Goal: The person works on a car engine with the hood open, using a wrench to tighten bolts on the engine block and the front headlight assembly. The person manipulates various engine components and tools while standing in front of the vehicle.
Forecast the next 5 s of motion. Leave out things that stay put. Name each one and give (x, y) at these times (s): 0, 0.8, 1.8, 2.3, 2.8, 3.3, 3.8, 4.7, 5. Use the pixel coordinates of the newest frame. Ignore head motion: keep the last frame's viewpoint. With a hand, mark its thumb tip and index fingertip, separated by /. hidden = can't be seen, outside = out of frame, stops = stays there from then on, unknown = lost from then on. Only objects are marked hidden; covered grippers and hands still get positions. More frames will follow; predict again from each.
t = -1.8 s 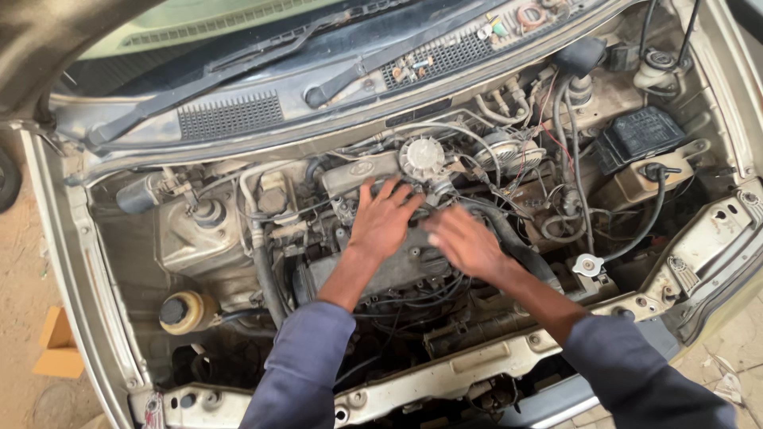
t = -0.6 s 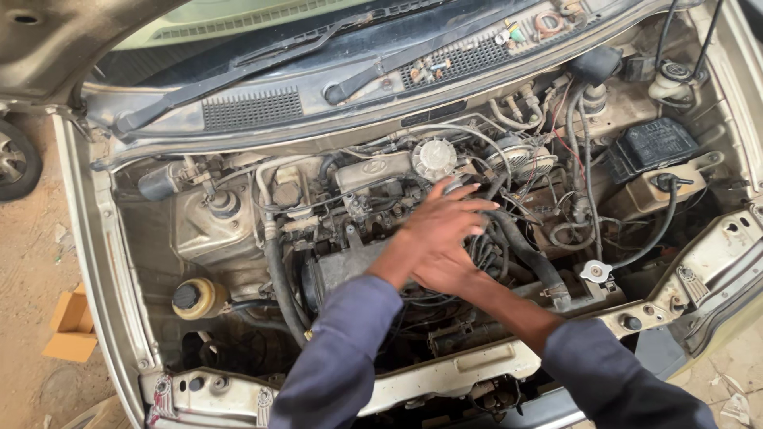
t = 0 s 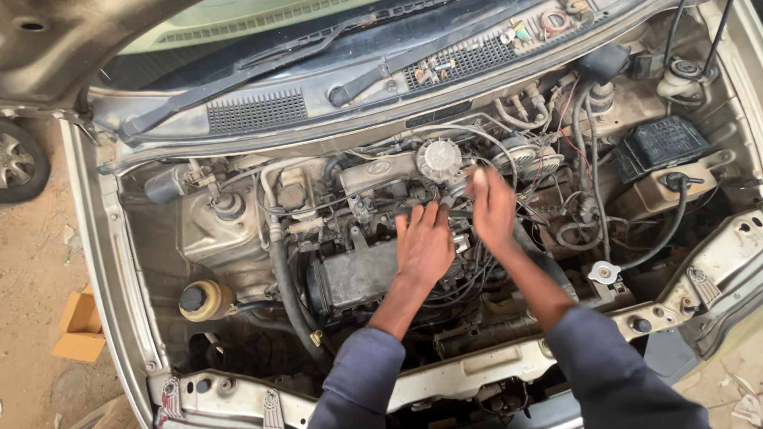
T-handle socket wrench with black grip: (459, 205) (471, 215) (442, 223) (472, 233) (456, 226) (437, 223) (470, 243) (446, 234) (429, 215)
left hand: (447, 233)/(444, 206) (485, 256)/(500, 253) (438, 196)/(433, 191) (466, 274)/(467, 259) (482, 233)/(500, 222) (435, 209)/(437, 192) (455, 260)/(443, 223) (440, 215)/(440, 211) (416, 221)/(414, 217)
right hand: (479, 176)/(470, 176) (396, 251)/(401, 229) (411, 271)/(415, 261) (438, 158)/(439, 142) (379, 243)/(375, 228) (428, 255)/(429, 248) (419, 180)/(420, 169) (413, 282)/(415, 274) (439, 221)/(437, 201)

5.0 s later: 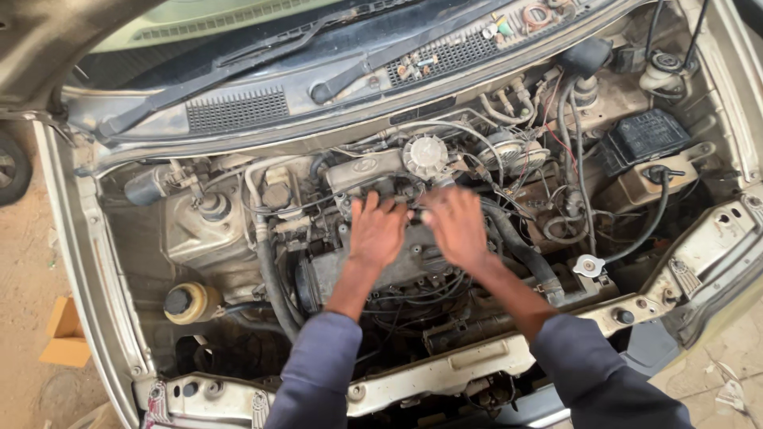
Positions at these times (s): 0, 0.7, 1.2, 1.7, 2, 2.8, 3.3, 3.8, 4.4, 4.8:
T-handle socket wrench with black grip: (417, 212) (445, 220) (433, 232) (419, 215) (450, 245) (438, 223) (416, 240) (408, 308) (391, 230) (409, 238)
left hand: (404, 218)/(402, 214) (456, 288)/(472, 291) (436, 206)/(432, 202) (402, 216)/(399, 211) (465, 284)/(446, 264) (458, 230)/(471, 249) (436, 235)/(436, 218) (437, 319)/(436, 309) (392, 199)/(395, 214) (397, 195)/(403, 207)
right hand: (427, 217)/(425, 198) (385, 260)/(375, 251) (408, 280)/(406, 275) (437, 208)/(430, 205) (409, 185)/(408, 176) (364, 242)/(373, 236) (393, 284)/(396, 284) (357, 334)/(359, 332) (408, 323)/(404, 309) (411, 299)/(422, 266)

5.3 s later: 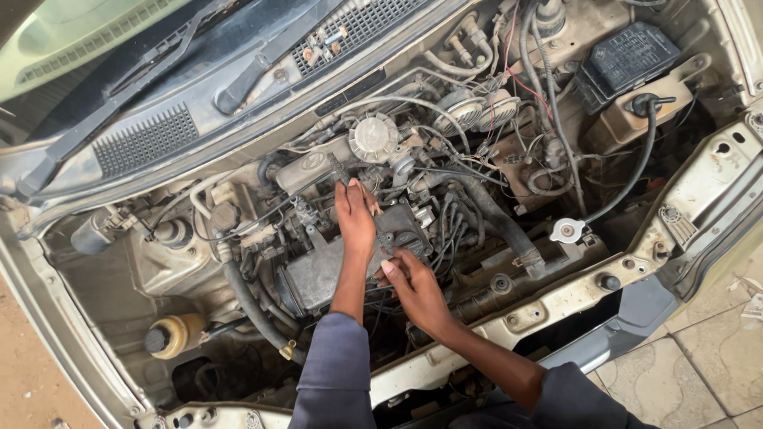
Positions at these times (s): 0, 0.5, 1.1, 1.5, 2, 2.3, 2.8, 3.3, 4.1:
T-handle socket wrench with black grip: (376, 229) (378, 224) (387, 219) (387, 216) (393, 203) (361, 199) (379, 213) (379, 191) (381, 218)
left hand: (353, 181)/(361, 195) (359, 175)/(367, 186) (372, 172)/(380, 181) (369, 176)/(346, 161) (402, 239)/(389, 206) (352, 219)/(363, 203) (394, 192)/(387, 190) (350, 204)/(335, 193) (376, 275)/(380, 261)
right hand: (387, 266)/(386, 253) (386, 261)/(384, 248) (403, 244)/(390, 249) (407, 229)/(398, 241) (371, 140)/(375, 145) (340, 201)/(344, 209) (355, 256)/(355, 248) (403, 205)/(399, 198) (377, 207)/(347, 197)

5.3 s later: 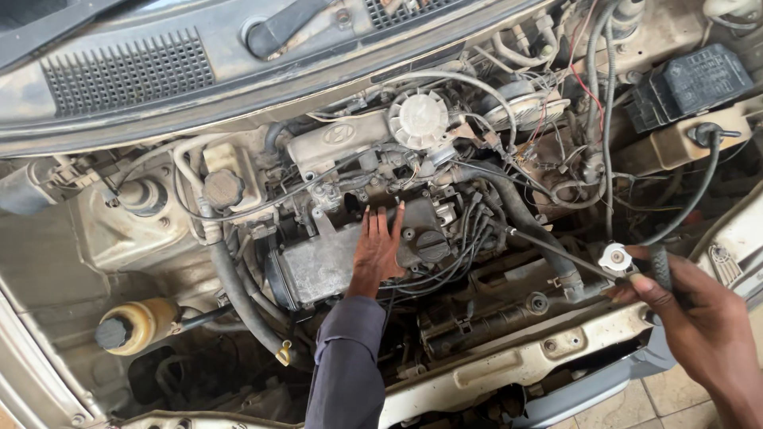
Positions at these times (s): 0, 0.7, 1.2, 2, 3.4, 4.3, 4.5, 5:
T-handle socket wrench with black grip: (596, 269) (568, 274) (551, 267) (568, 293) (559, 297) (516, 248) (510, 244) (501, 226)
left hand: (404, 275)/(398, 204) (410, 278)/(409, 204) (409, 279)/(412, 203) (425, 233)/(424, 232) (422, 233)/(421, 231) (358, 297)/(360, 301) (362, 304)/(364, 308) (367, 301)/(369, 307)
right hand: (637, 281)/(634, 254) (600, 286)/(596, 261) (582, 267)/(575, 252) (589, 297)/(580, 281) (576, 306)/(568, 290) (514, 258)/(506, 244) (506, 246)/(499, 231) (497, 235)/(489, 221)

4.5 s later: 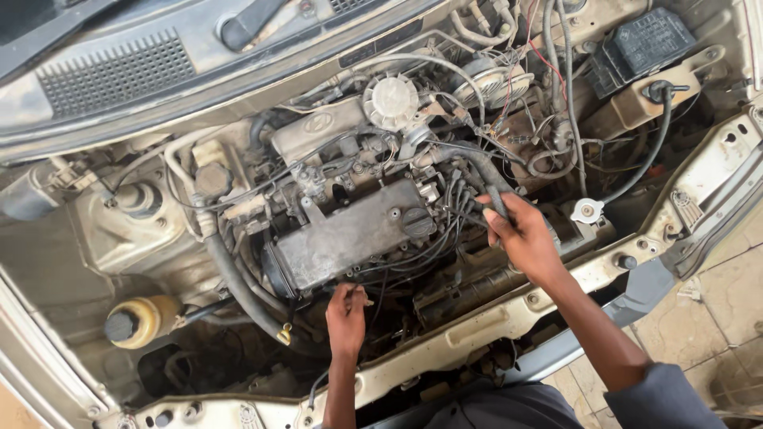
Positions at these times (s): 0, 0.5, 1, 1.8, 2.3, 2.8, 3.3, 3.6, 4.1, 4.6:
T-handle socket wrench with black grip: (491, 212) (481, 197) (457, 199) (473, 174) (481, 156) (512, 144) (524, 229) (476, 315) (384, 340) outside
small metal socket: hidden hidden hidden hidden (320, 409) (363, 405) (338, 425) outside outside outside
left hand: (359, 289)/(361, 294) (364, 286)/(366, 292) (365, 286)/(366, 290) (312, 341)/(328, 354) (332, 395)/(319, 397) (373, 404)/(354, 398) (348, 420)/(333, 414) outside outside outside
right hand: (487, 214)/(480, 202) (478, 205)/(470, 193) (452, 207)/(441, 192) (464, 170)/(457, 163) (467, 149)/(461, 142) (493, 142)/(487, 138) (503, 204)/(487, 196) (483, 283)/(460, 275) (396, 354)/(382, 314) outside/(162, 423)

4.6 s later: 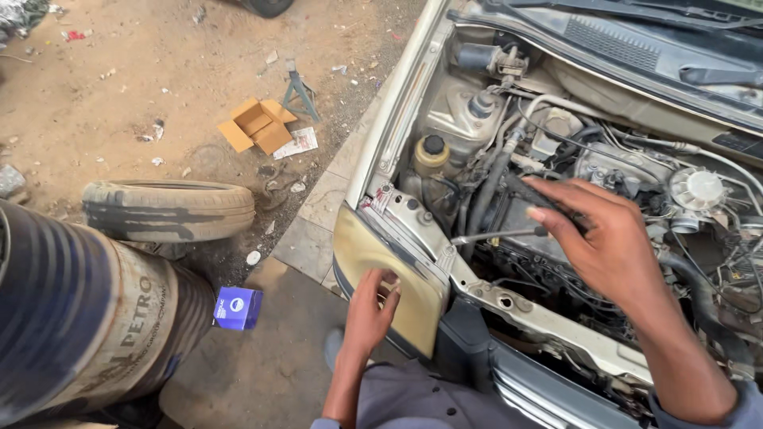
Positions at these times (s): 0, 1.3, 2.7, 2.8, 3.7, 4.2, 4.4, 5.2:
T-handle socket wrench with black grip: (525, 229) (400, 161) (395, 154) (395, 152) (380, 150) (390, 151) (391, 162) (406, 162)
left hand: (398, 290)/(393, 276) (348, 230)/(352, 220) (413, 183)/(414, 175) (414, 184)/(414, 174) (428, 139)/(456, 129) (456, 170)/(462, 179) (456, 178)/(464, 196) (463, 165)/(468, 187)
right hand: (534, 213)/(528, 178) (406, 150)/(414, 121) (363, 139)/(357, 113) (362, 137)/(359, 114) (348, 155)/(383, 152) (326, 155)/(346, 128) (313, 153)/(362, 136) (342, 134)/(366, 145)

